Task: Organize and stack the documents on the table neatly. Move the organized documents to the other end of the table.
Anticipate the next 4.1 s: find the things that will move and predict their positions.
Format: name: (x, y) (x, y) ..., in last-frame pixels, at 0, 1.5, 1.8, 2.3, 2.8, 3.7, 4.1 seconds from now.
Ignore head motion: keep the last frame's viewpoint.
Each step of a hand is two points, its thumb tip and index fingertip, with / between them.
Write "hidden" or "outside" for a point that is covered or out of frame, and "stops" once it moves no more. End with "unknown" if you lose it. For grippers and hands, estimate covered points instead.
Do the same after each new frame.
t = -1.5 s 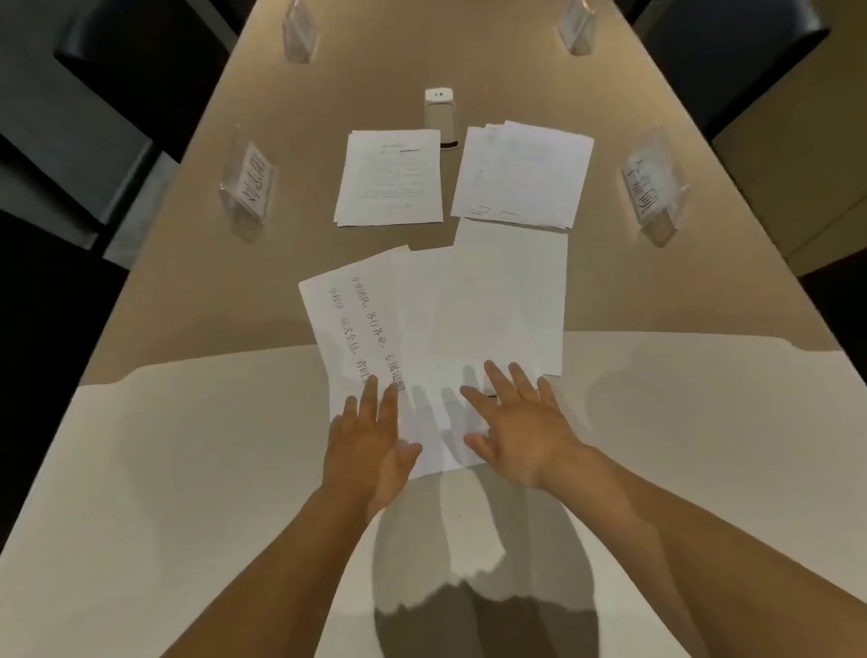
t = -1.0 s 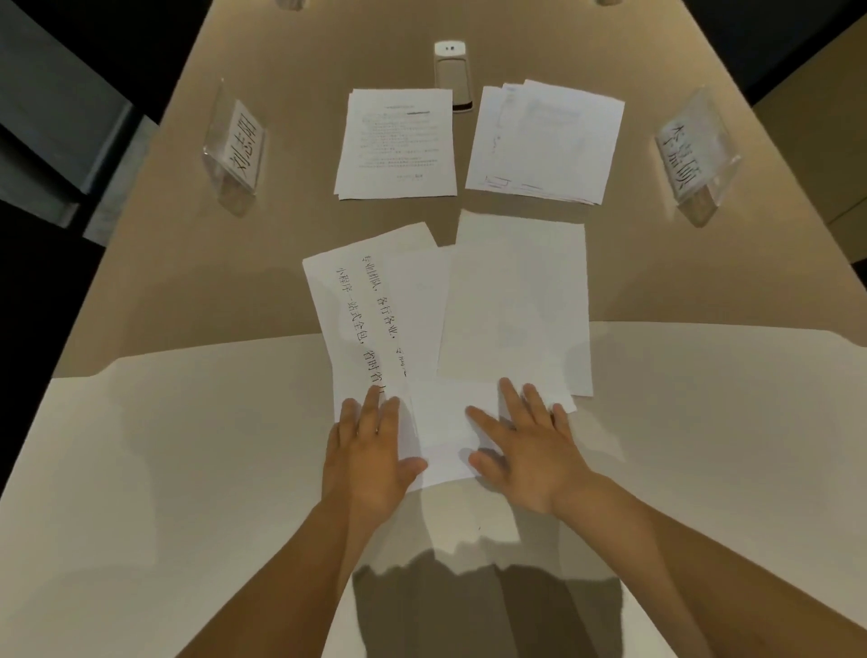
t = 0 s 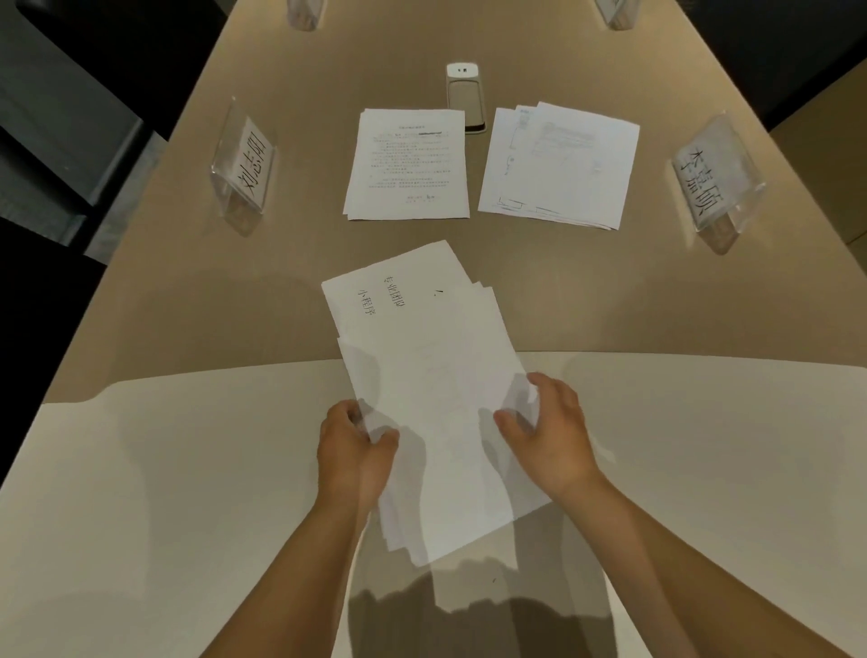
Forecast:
stack of white sheets with large characters: (440, 400) (473, 319) (487, 390) (492, 369) (483, 366) hidden hidden
left hand: (391, 429)/(370, 409) (377, 393)/(382, 379) (401, 411)/(388, 385) (404, 380)/(402, 345) (394, 409)/(397, 388) unknown
right hand: (500, 410)/(529, 374) (577, 413)/(588, 374) (569, 425)/(582, 372) (566, 386)/(565, 368) (542, 398)/(540, 381) unknown

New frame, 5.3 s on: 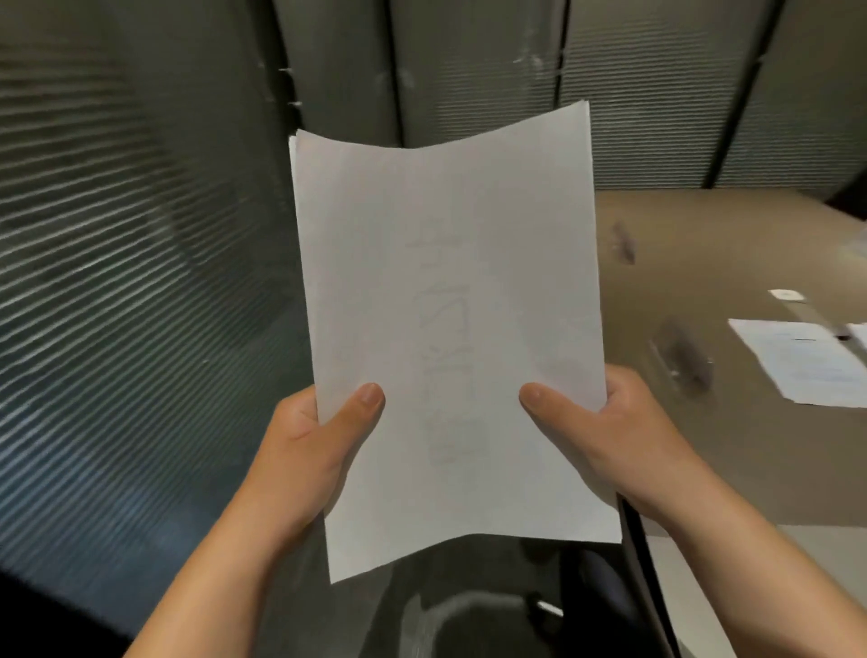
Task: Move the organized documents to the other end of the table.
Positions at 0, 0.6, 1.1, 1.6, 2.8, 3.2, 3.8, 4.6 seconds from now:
stack of white sheets with large characters: (454, 346) (556, 187) (685, 133) (803, 183) (782, 338) (776, 335) (809, 340) outside
pile of printed text documents: (802, 361) (802, 361) hidden hidden (822, 376) (750, 358) (760, 348) (842, 390)
fanned pile of printed forms: (859, 335) (859, 335) (859, 335) (859, 335) (859, 335) (859, 335) (859, 335) outside
left hand: (374, 390)/(399, 382) (511, 193)/(523, 192) (634, 142)/(644, 147) (772, 182)/(767, 187) (759, 319)/(762, 324) (764, 319)/(754, 323) (773, 329)/(781, 326) (865, 361)/(864, 372)
right hand: (530, 388)/(513, 384) (585, 214)/(575, 203) (698, 161)/(698, 163) (833, 198)/(818, 211) (823, 370)/outside (820, 354)/(853, 375) (832, 356)/(846, 351) outside

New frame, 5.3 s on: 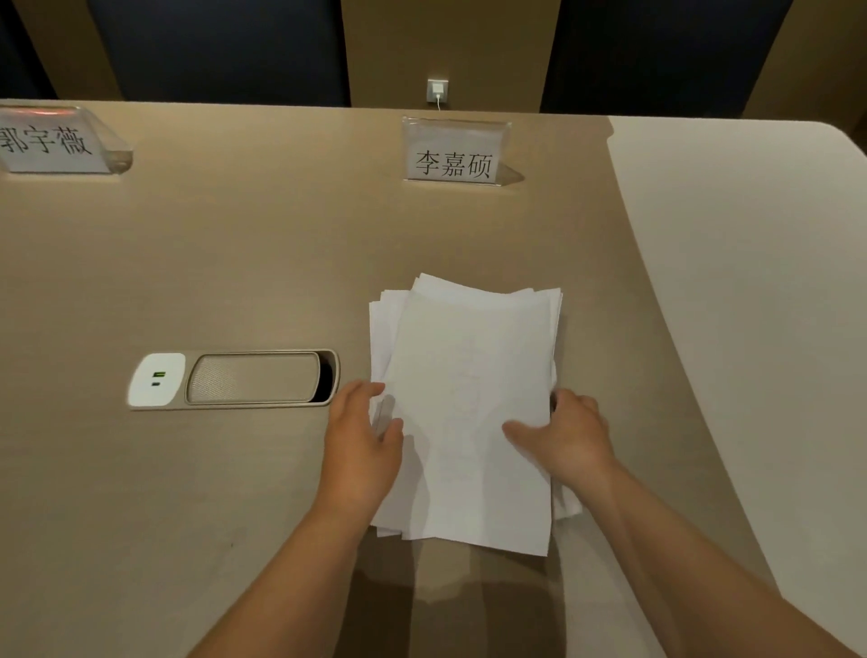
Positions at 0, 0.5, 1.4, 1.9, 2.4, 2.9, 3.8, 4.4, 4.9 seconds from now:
stack of white sheets with large characters: (471, 414) (475, 420) (498, 352) (484, 355) (474, 339) (489, 349) hidden hidden hidden
left hand: (395, 419)/(382, 383) (390, 426)/(377, 399) (430, 378)/(418, 350) (433, 373)/(379, 313) (392, 366)/(381, 337) (378, 384)/(383, 348) unknown
right hand: (500, 427)/(536, 413) (520, 429)/(517, 401) (544, 387)/(573, 339) (559, 379)/(587, 342) (543, 377)/(562, 346) (588, 383)/(599, 355) unknown

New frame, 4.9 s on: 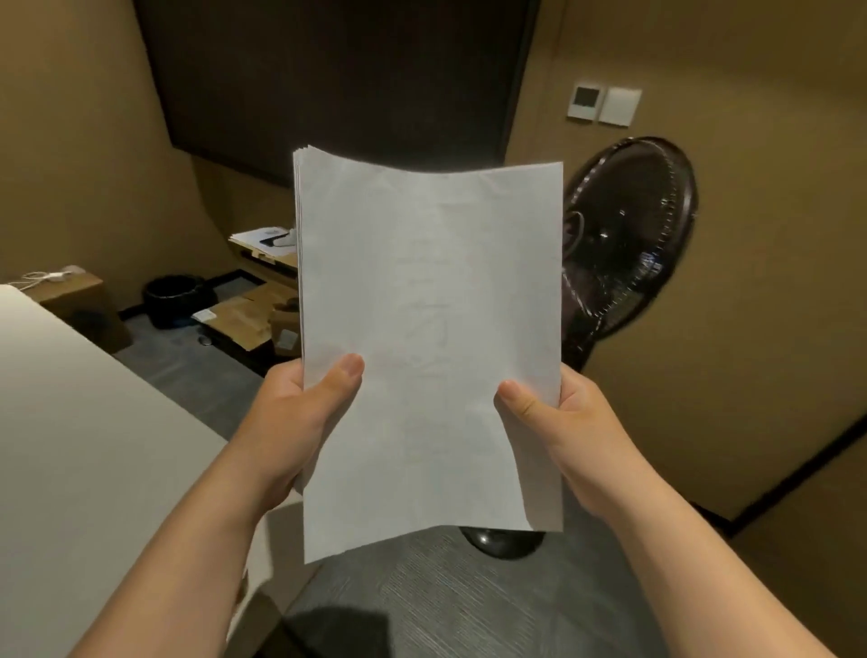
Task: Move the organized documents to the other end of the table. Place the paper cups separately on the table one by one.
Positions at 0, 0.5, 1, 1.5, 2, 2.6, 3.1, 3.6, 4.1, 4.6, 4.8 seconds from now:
stack of white sheets with large characters: (431, 346) (294, 238) (142, 235) outside outside outside outside outside stops
stack of red paper cups: hidden hidden hidden hidden hidden hidden hidden hidden (171, 460) (167, 526) (57, 456)
left hand: (355, 355)/(378, 357) (247, 247)/(259, 252) (100, 237)/(107, 245) outside outside outside outside outside (63, 468)/(41, 493) (168, 537)/(144, 589) (76, 468)/(19, 534)
right hand: (502, 377)/(494, 353) (341, 235)/(333, 234) (186, 217)/(171, 213) outside outside outside outside outside (12, 417)/(29, 411) (44, 461)/(50, 469) (24, 443)/outside

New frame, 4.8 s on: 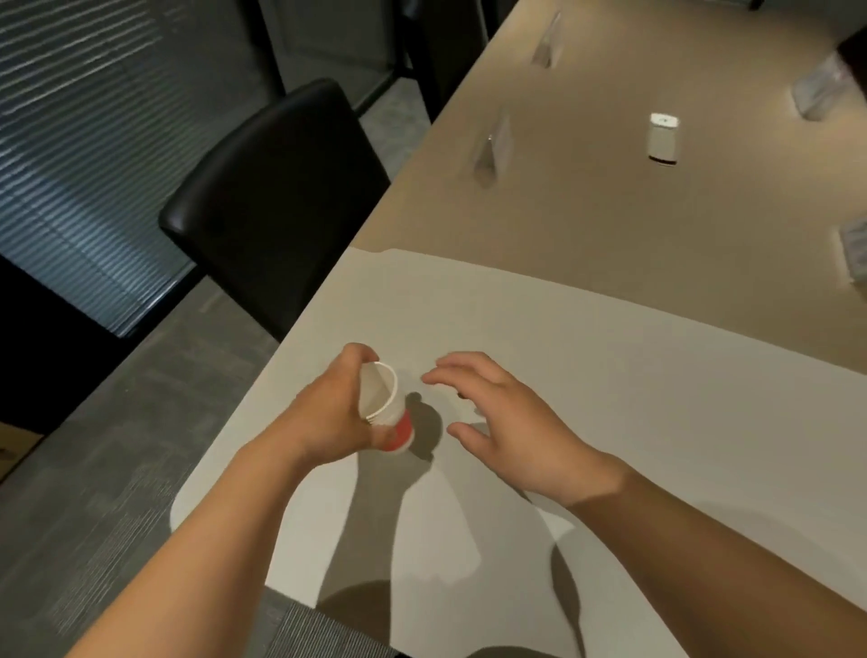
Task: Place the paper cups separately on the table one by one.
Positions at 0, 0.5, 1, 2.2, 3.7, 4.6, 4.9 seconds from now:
stack of red paper cups: (385, 407) (584, 437) (102, 473) outside (433, 2) outside outside
red paper cup: hidden hidden (211, 374) outside (449, 137) outside hidden
left hand: (400, 435)/(379, 359) (571, 455)/(538, 335) (233, 507)/(187, 381) outside (423, 39)/(450, 26) outside outside
right hand: (451, 425)/(424, 381) (599, 428)/(581, 428) (257, 431)/(285, 415) outside (442, 175)/(457, 180) outside (500, 31)/(500, 36)

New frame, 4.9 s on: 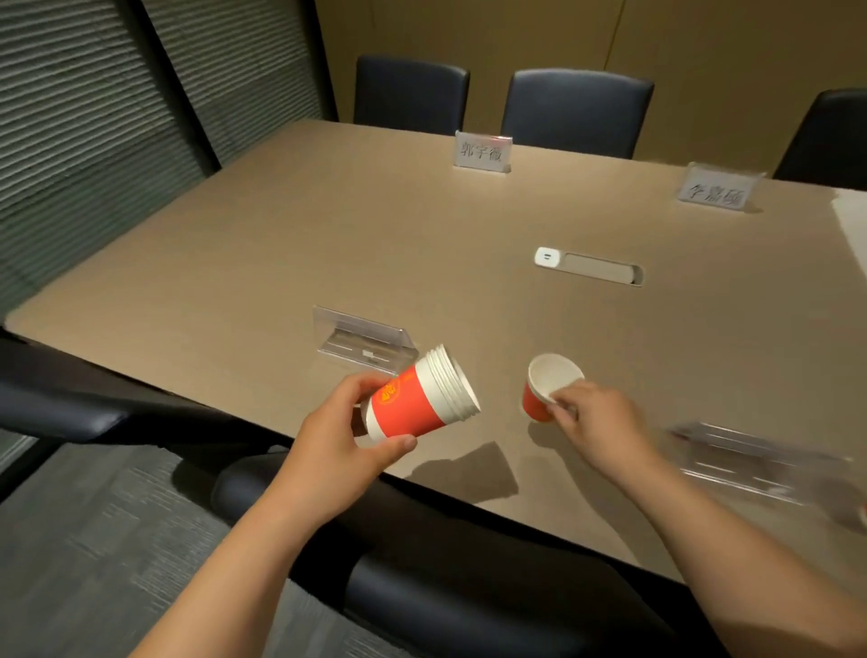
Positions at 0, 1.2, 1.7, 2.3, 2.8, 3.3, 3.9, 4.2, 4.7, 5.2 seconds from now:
stack of red paper cups: (420, 396) (90, 286) (97, 274) outside outside outside (152, 34) (231, 20) outside outside
red paper cup: (551, 387) (239, 331) hidden hidden hidden hidden hidden hidden hidden hidden
red paper cup: hidden (76, 211) (222, 306) outside hidden hidden hidden hidden hidden hidden
left hand: (411, 443)/(397, 385) (87, 323)/(71, 279) (90, 302)/(84, 265) outside outside outside (143, 44)/(152, 27) (222, 30)/(232, 13) outside outside
right hand: (552, 405)/(550, 408) (162, 249)/(161, 254) (242, 333)/(250, 332) outside outside outside (157, 42)/(147, 39) (233, 22)/(232, 25) outside outside

